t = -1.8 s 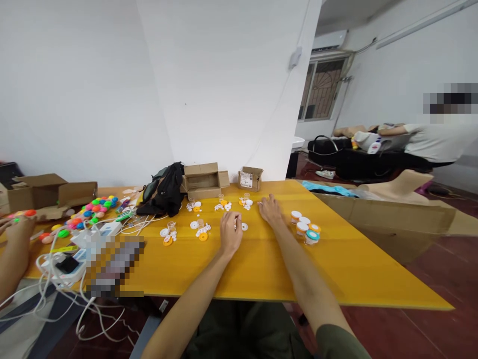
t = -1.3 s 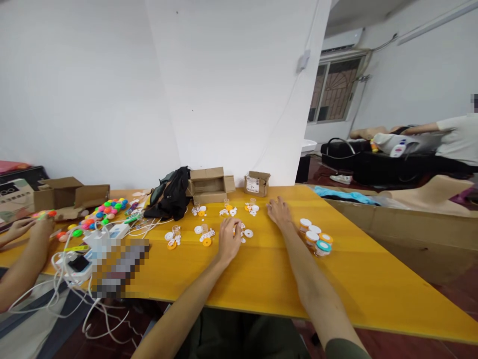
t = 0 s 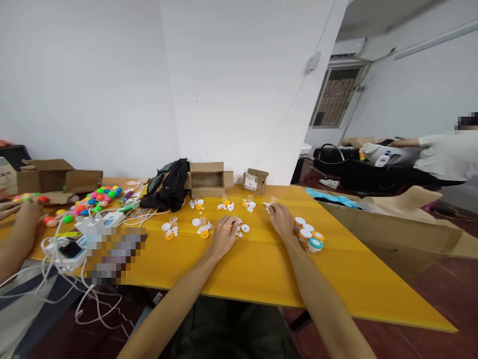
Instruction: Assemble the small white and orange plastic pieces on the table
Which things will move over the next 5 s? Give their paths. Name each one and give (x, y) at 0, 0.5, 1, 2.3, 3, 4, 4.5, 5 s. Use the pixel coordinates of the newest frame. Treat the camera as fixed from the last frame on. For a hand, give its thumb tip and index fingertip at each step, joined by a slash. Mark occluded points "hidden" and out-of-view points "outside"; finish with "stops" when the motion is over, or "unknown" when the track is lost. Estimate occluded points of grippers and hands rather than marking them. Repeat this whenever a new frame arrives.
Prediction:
clear plastic toy cup: (304, 239) (304, 239) (304, 239) (304, 239) (304, 239) (276, 235) (264, 233) (259, 226)
white plastic lid: (305, 233) (305, 233) (305, 233) (305, 233) (305, 233) (276, 229) (264, 227) (260, 220)
left hand: (236, 223)/(240, 226) (234, 224)/(239, 222) (246, 238)/(237, 211) (240, 228)/(235, 210) (245, 231)/(237, 209) (241, 225)/(240, 221) (245, 226)/(248, 218) (242, 224)/(241, 221)
right hand: (268, 206)/(266, 209) (271, 215)/(265, 213) (245, 217)/(239, 217) (241, 218)/(232, 212) (245, 219)/(239, 219) (286, 240)/(280, 235) (262, 235)/(257, 227) (253, 225)/(252, 220)

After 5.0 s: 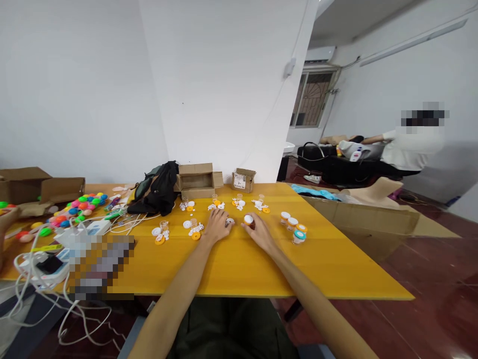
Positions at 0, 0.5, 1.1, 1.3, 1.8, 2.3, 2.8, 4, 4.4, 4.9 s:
clear plastic toy cup: (248, 224) (245, 228) (247, 227) (246, 229) (245, 228) (245, 229) (245, 228) (246, 226) (247, 225) (259, 216)
left hand: (232, 223)/(231, 220) (241, 228)/(247, 221) (245, 230)/(247, 225) (246, 234)/(243, 225) (246, 233)/(240, 223) (246, 233)/(242, 223) stops
right hand: (243, 224)/(242, 219) (239, 229)/(239, 225) (244, 221)/(242, 227) (242, 224)/(240, 226) (241, 225)/(238, 225) (242, 224)/(239, 223) (241, 224)/(239, 219) (242, 224)/(240, 219) (244, 222)/(242, 219) (251, 215)/(251, 212)

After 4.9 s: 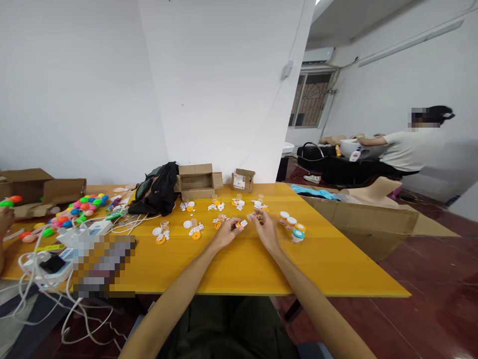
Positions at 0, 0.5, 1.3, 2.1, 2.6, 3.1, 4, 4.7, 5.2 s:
clear plastic toy cup: (258, 215) (248, 217) stops
orange plastic cap: (239, 225) (240, 228) (240, 224) (245, 231) (245, 231) (249, 223) hidden hidden (260, 222)
right hand: (251, 214)/(250, 212) (249, 223)/(243, 214) (243, 224)/(242, 224) (241, 225)/(242, 228) (242, 225)/(242, 228) (247, 219)/(244, 219) (244, 227)/(241, 224) (244, 227)/(240, 228) (243, 223)/(243, 233)

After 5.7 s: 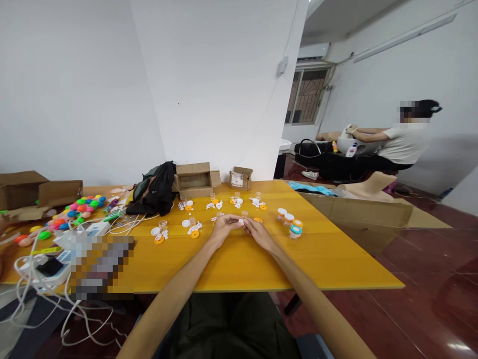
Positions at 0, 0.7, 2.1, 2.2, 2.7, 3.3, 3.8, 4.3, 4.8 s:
white plastic lid: (241, 222) (241, 222) (248, 214) (246, 215) hidden hidden hidden hidden hidden
left hand: (245, 224)/(242, 220) (245, 222)/(241, 219) (241, 229)/(245, 226) (239, 228)/(245, 226) (242, 219)/(241, 220) (246, 223)/(243, 223) (243, 222)/(243, 222) (239, 227)/(243, 225) (277, 258)/(282, 254)
right hand: (243, 220)/(243, 230) (243, 218)/(244, 231) (250, 212)/(249, 223) (249, 213)/(250, 224) (241, 221)/(239, 225) (243, 218)/(246, 229) (245, 217)/(248, 230) (246, 222)/(248, 231) (233, 234)/(234, 239)

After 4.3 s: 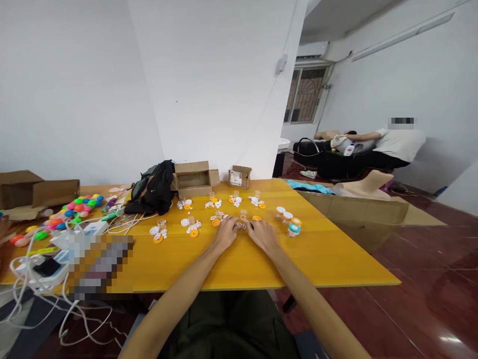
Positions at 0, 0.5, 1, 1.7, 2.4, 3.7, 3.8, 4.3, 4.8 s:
orange plastic cap: (256, 217) (256, 217) (257, 219) (259, 221) (240, 224) (243, 219) (245, 218) (258, 218) (259, 220)
left hand: (238, 226)/(242, 224) (276, 256)/(281, 252) outside (359, 325)/(335, 310) (240, 235)/(238, 225) (234, 236)/(236, 233) stops
right hand: (245, 221)/(247, 229) (232, 233)/(233, 238) (253, 214)/(251, 220) (255, 220)/(256, 221) (233, 226)/(233, 226) (242, 218)/(241, 219) (246, 215)/(243, 217) (251, 214)/(249, 218) (253, 220)/(250, 218)

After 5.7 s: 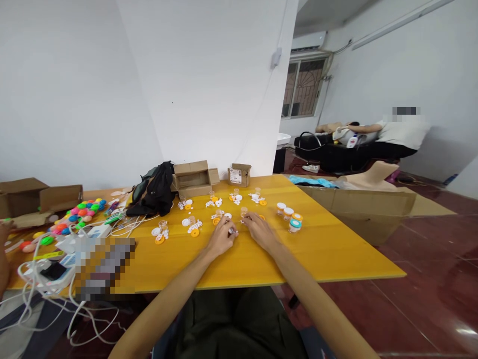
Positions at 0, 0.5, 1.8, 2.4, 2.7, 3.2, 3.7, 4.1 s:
left hand: (236, 234)/(237, 234) (233, 233)/(238, 233) (230, 232)/(233, 233) (233, 232)/(233, 229) (234, 233)/(234, 229) (236, 234)/(235, 230) (237, 234)/(238, 230) (233, 227)/(235, 224)
right hand: (246, 223)/(239, 225) (240, 230)/(232, 232) (246, 223)/(240, 225) (240, 229)/(232, 231) (238, 229)/(234, 233) (236, 230)/(234, 232) (234, 229)/(236, 233) (247, 221)/(245, 225)

